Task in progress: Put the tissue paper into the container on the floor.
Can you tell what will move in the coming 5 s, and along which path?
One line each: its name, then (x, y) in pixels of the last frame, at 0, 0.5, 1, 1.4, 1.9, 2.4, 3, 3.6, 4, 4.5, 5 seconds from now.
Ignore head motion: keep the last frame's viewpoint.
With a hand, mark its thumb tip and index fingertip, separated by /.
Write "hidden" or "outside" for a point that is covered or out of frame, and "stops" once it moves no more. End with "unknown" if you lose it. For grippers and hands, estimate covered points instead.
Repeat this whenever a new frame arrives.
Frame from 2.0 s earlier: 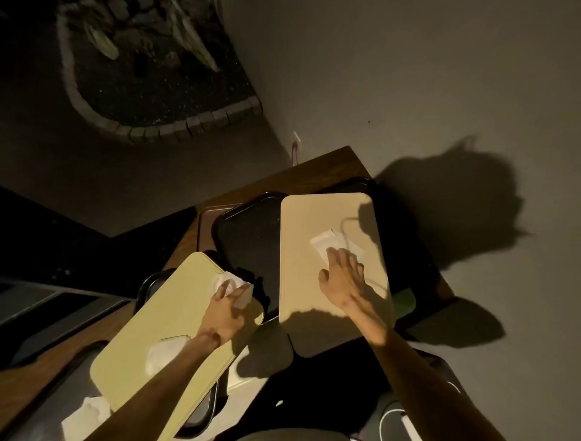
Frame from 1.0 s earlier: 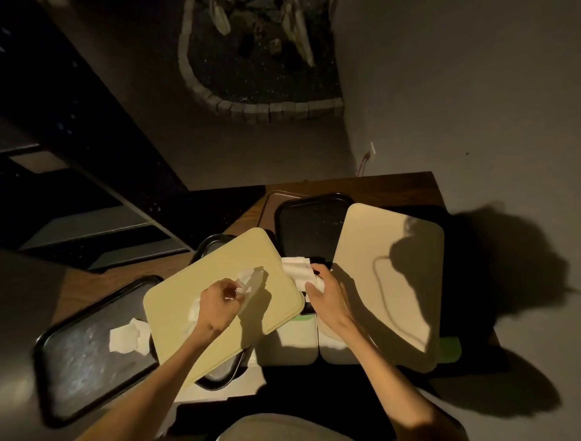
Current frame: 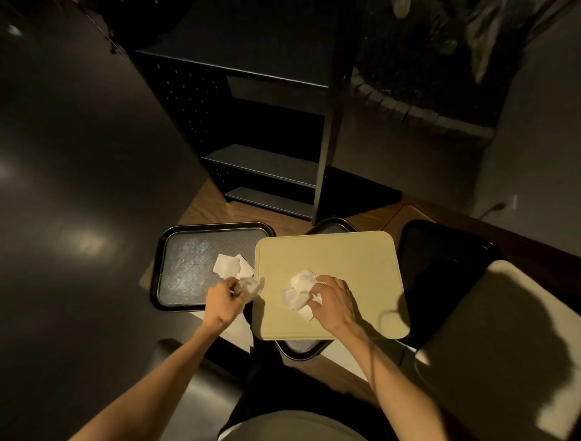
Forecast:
folded white tissue: (309, 300) (303, 293) (295, 292) (270, 280) (221, 259) (175, 251) (157, 245) (189, 241) (191, 247) (197, 240) (197, 240)
crumpled white tissue: (250, 287) (244, 279) (239, 285) (215, 266) (159, 253) (105, 230) hidden hidden hidden hidden hidden
white tissue: (298, 286) (282, 281) (270, 276) (241, 259) (185, 240) (136, 225) hidden hidden hidden hidden hidden
white tissue: (232, 266) (230, 265) (241, 288) (219, 271) (167, 259) hidden hidden hidden hidden hidden hidden
left hand: (243, 293)/(241, 292) (238, 288)/(239, 265) (232, 289)/(231, 284) (211, 271)/(209, 265) (157, 258)/(150, 256) (114, 242)/(121, 235) (112, 235)/(117, 227) (148, 252)/(148, 247) (155, 253)/(156, 248) (140, 249)/(142, 242) (114, 240)/(118, 233)
right hand: (311, 299)/(308, 292) (289, 288)/(295, 276) (278, 287)/(278, 275) (247, 268)/(246, 254) (187, 249)/(190, 236) (125, 238)/(129, 232) (120, 231)/(127, 227) (166, 235)/(180, 237) (173, 238)/(185, 240) (160, 225)/(169, 227) (132, 223)/(137, 222)

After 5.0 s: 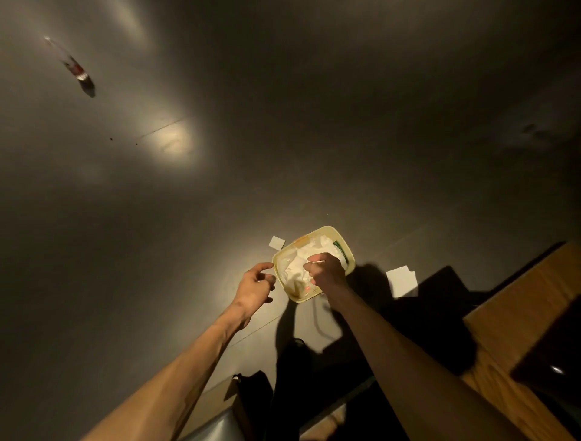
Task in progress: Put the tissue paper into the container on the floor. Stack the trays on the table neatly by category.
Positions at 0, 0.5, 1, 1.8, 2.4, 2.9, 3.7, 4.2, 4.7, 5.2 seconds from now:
left hand: (269, 281)/(275, 265) (261, 304)/(266, 287) (234, 267)/(240, 258) (243, 267)/(247, 263) (253, 267)/(257, 263) (259, 257)/(262, 255) (362, 390)/(397, 378) outside outside outside
right hand: (302, 266)/(305, 262) (301, 283)/(304, 274) (253, 257)/(257, 252) (262, 258)/(269, 247) (279, 251)/(286, 245) (290, 263)/(296, 262) outside/(494, 432) outside unknown

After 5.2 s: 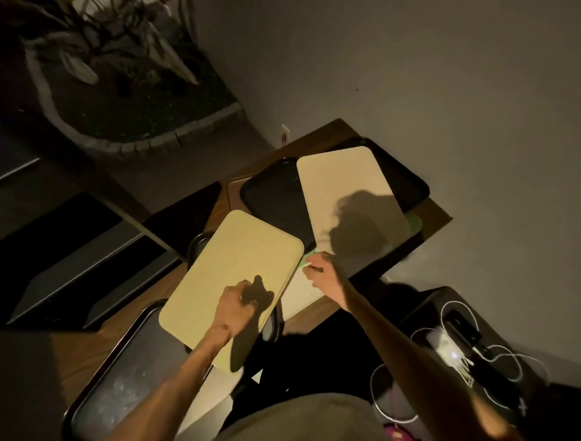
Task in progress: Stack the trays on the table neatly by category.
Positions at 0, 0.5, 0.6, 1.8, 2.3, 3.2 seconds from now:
yellow tray: (232, 286) (232, 286) (235, 282) (232, 194) (270, 219) (273, 216)
beige tray: (350, 200) (351, 199) (351, 199) (340, 146) (272, 168) (271, 172)
left hand: (255, 305)/(253, 288) (284, 307)/(260, 277) (282, 303)/(260, 274) (222, 175)/(214, 158) (230, 175)/(233, 175) (194, 165)/(228, 177)
right hand: (305, 272)/(306, 265) (341, 244)/(342, 248) (342, 241)/(342, 247) (341, 168)/(340, 152) (328, 219)/(328, 217) (328, 157)/(321, 145)

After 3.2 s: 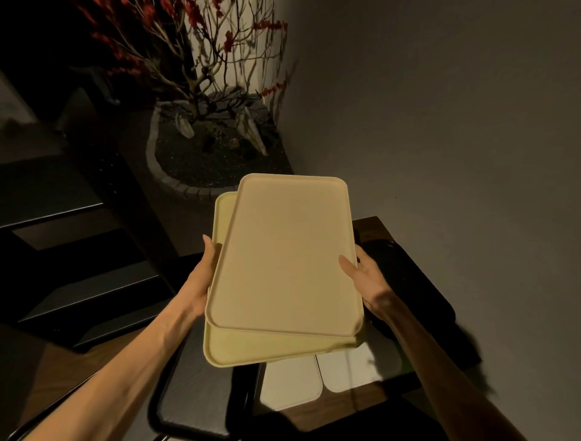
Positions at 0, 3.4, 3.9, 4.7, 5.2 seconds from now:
beige tray: (288, 255) (152, 417) (162, 413) (176, 407) (166, 437)
black tray: (88, 428) (88, 428) outside outside outside
black tray: (204, 382) outside outside outside outside
left hand: (216, 236)/(244, 251) outside outside outside outside
right hand: (339, 259)/(337, 246) (174, 362)/(210, 356) unknown

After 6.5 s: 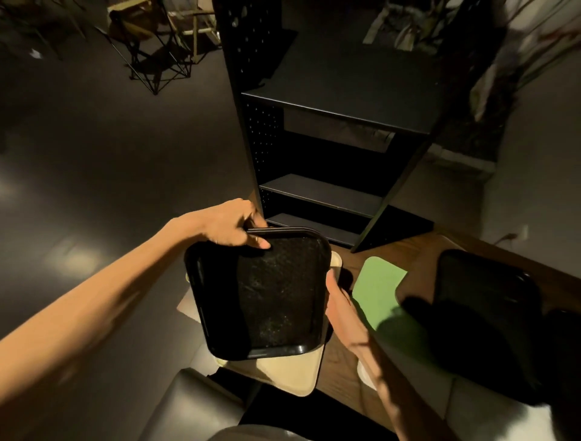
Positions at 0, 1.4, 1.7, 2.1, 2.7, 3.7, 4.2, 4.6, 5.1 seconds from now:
black tray: (261, 293) (281, 312) (281, 311) (279, 311) (276, 306) hidden hidden hidden hidden
black tray: (261, 293) (282, 316) (282, 315) (280, 315) (274, 308) (271, 280) stops
black tray: (488, 320) (488, 320) (488, 320) (488, 320) (488, 320) (485, 321) (472, 319) (480, 316) (496, 316)
black tray: hidden (579, 392) (579, 392) (579, 392) (579, 392) (579, 392) (567, 393) (560, 383) (555, 351)
left hand: (272, 246)/(257, 248) (244, 305)/(236, 290) (236, 306)/(233, 307) (237, 305)/(230, 306) (237, 298)/(231, 291) (447, 329)/(451, 323) (441, 333)/(437, 329) (471, 331)/(461, 326) (502, 329)/(501, 320)
right hand: (320, 274)/(309, 276) (324, 312)/(332, 301) (323, 323)/(332, 312) (323, 324)/(328, 317) (317, 318)/(322, 321) (566, 399)/(563, 395) outside outside outside

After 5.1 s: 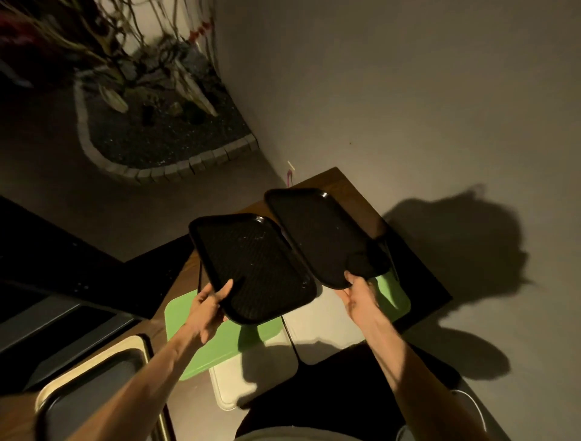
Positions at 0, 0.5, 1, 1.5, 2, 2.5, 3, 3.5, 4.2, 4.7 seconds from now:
black tray: (252, 266) (212, 259) (222, 259) (206, 292) (187, 366) outside outside outside hidden hidden
black tray: (325, 236) (267, 239) (235, 250) (214, 285) (194, 357) outside outside outside outside outside
left hand: (233, 286)/(235, 277) (213, 273)/(224, 267) (197, 296)/(200, 283) (150, 348)/(162, 332) (133, 422)/(141, 413) outside outside outside (119, 409)/(115, 389) (204, 350)/(205, 337)
right hand: (342, 276)/(344, 273) (285, 275)/(294, 275) (250, 289)/(277, 313) (240, 260)/(241, 269) (214, 322)/(221, 337) (147, 417)/(163, 424) (130, 437)/outside (145, 426)/(144, 433) (176, 360)/(189, 352) (272, 302)/(277, 302)

